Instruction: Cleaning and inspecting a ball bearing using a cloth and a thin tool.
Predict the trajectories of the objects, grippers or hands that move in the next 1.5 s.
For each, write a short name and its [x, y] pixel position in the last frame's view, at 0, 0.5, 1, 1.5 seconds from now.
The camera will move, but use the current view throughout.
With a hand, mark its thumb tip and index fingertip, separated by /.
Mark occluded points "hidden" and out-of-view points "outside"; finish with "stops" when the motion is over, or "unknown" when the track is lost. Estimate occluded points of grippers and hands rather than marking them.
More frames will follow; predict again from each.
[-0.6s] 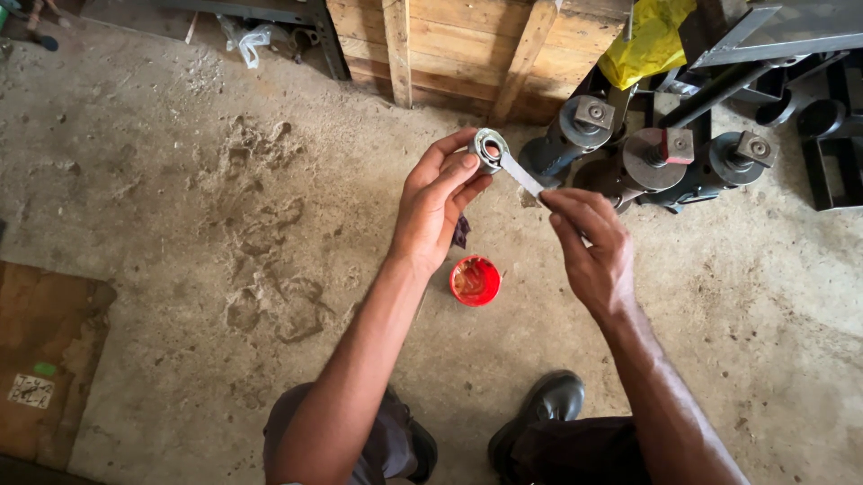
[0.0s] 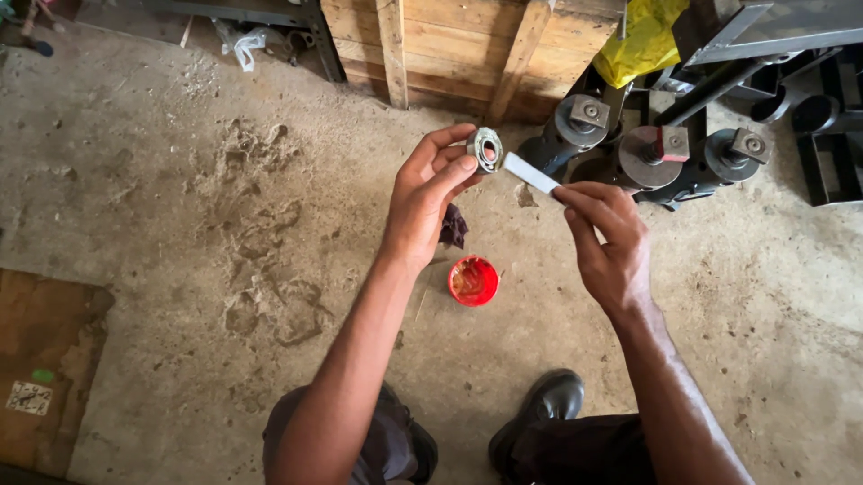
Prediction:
metal ball bearing: [485, 150] [491, 167] stops
left hand: [470, 160]/[471, 131] [482, 171]/[485, 143] [471, 164]/[479, 143] [466, 162]/[477, 143]

